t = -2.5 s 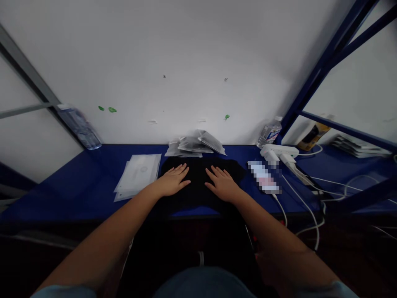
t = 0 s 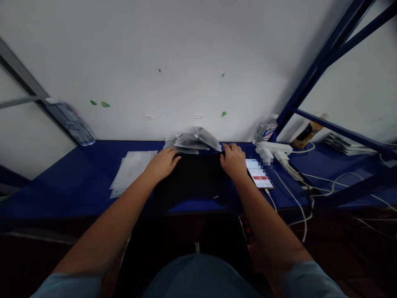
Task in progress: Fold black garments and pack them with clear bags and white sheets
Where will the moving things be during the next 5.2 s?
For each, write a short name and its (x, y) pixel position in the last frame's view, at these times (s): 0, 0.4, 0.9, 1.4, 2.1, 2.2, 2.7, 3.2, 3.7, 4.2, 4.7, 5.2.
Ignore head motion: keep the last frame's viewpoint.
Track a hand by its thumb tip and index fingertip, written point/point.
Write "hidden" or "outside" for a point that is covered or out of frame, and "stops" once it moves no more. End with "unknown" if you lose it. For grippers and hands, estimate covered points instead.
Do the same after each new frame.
black garment: (198, 168) (196, 171) (201, 173) (203, 175) (186, 175) (183, 175) (186, 175) (194, 173) (202, 172) (183, 173) (179, 172) (190, 168)
left hand: (180, 159)/(180, 155) (175, 177)/(185, 167) (172, 179)/(184, 170) (175, 183)/(180, 175) (174, 182)/(179, 176) (174, 182)/(179, 175) (172, 180)/(179, 174) (170, 178)/(177, 172) (168, 179)/(176, 173) (173, 184)/(179, 180) (154, 171)/(158, 166) (152, 171)/(151, 174)
right hand: (221, 156)/(222, 147) (212, 177)/(206, 167) (232, 175)/(221, 167) (238, 179)/(240, 164) (196, 179)/(190, 170) (190, 184)/(187, 173) (196, 178)/(199, 168) (209, 174)/(211, 174) (233, 168)/(235, 164) (190, 170)/(187, 164) (185, 176)/(183, 167) (191, 165)/(202, 163)

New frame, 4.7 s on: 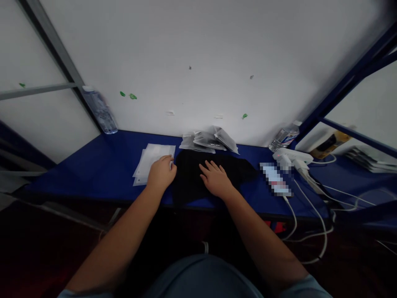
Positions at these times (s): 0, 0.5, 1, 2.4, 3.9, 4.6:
black garment: (195, 168) (205, 166) (215, 158) (217, 162) (220, 157) (207, 161)
frosted clear plastic bag: (154, 156) (156, 156) (156, 157) (195, 156) (192, 156) (191, 155)
left hand: (174, 164)/(176, 160) (170, 164)/(168, 167) (167, 164)/(167, 167) (198, 163)/(197, 164) (200, 163)/(203, 159) (200, 157)/(199, 153)
right hand: (203, 173)/(201, 163) (209, 162)/(219, 162) (223, 159)/(222, 154) (220, 158)/(220, 157) (227, 158)/(222, 152) (212, 166)/(203, 164)

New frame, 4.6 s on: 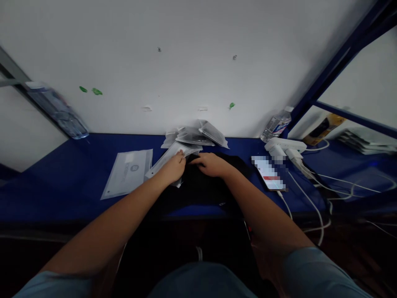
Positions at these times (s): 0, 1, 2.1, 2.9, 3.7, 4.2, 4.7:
left hand: (183, 157)/(184, 152) (186, 169)/(189, 157) (188, 162)/(190, 154) (186, 160)/(188, 152) (195, 163)/(195, 151) (183, 189)/(194, 169) (178, 172)/(188, 160)
right hand: (199, 166)/(189, 165) (192, 178)/(191, 179) (199, 157)/(200, 154) (197, 164)/(191, 160) (192, 167)/(185, 160) (197, 170)/(191, 173) (191, 174)/(185, 164)

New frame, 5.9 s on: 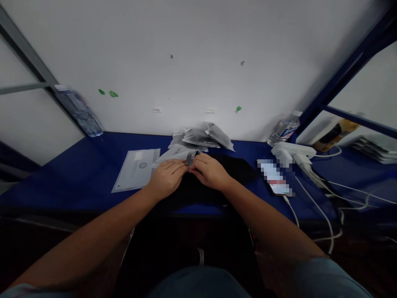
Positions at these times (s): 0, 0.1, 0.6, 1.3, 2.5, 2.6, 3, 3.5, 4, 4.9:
black garment: (190, 158) (191, 158) (190, 160) (191, 162) (190, 163) (190, 162) (184, 165) hidden hidden hidden
frosted clear plastic bag: (179, 156) (179, 155) (179, 156) (179, 158) (181, 159) (182, 158) (181, 161) (181, 160) (190, 156) (188, 158)
left hand: (185, 171)/(191, 170) (186, 171)/(191, 169) (183, 172)/(191, 171) (185, 172)/(191, 173) (184, 172)/(190, 172) (184, 172)/(190, 172) (171, 176)/(177, 173) (176, 173)/(182, 164) (185, 161)/(190, 157) (187, 167)/(188, 169)
right hand: (189, 170)/(191, 173) (190, 170)/(191, 172) (191, 172)/(192, 175) (191, 174)/(194, 177) (193, 166)/(195, 171) (195, 164)/(198, 169) (191, 166)/(194, 170) (191, 171)/(187, 157) (197, 161)/(192, 161) (190, 168)/(191, 170)

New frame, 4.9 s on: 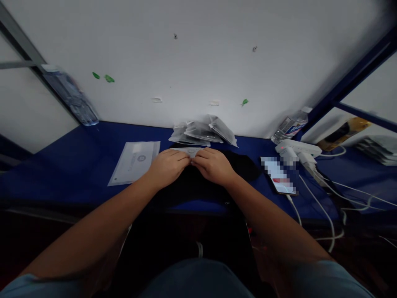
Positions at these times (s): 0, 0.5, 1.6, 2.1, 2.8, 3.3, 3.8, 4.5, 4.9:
frosted clear plastic bag: (190, 152) (196, 151) (193, 150) (213, 116) (206, 119) stops
left hand: (189, 162)/(190, 164) (184, 156)/(185, 159) (177, 154)/(189, 145) (204, 120)/(211, 115) (197, 146)/(200, 133) (193, 167)/(191, 154) (194, 168)/(191, 154) (192, 174)/(194, 162) (192, 200)/(201, 182)
right hand: (193, 163)/(193, 165) (209, 156)/(210, 161) (217, 155)/(211, 153) (217, 157)/(212, 152) (215, 159)/(211, 152) (207, 165)/(209, 152) (206, 166)/(210, 153) (209, 179)/(210, 162) (213, 187)/(211, 170)

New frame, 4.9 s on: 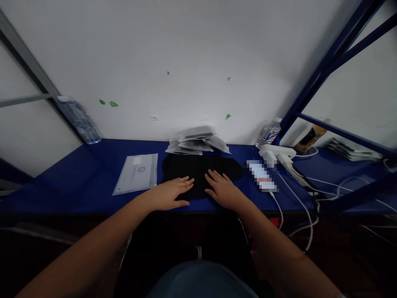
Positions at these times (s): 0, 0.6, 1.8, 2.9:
black garment: (198, 176) (201, 178) (197, 187) (196, 170)
left hand: (188, 202)/(196, 186) (174, 198)/(188, 190) (160, 200)/(167, 196) (192, 163)/(192, 160)
right hand: (206, 190)/(204, 176) (226, 191)/(216, 183) (236, 195)/(227, 191) (201, 164)/(201, 159)

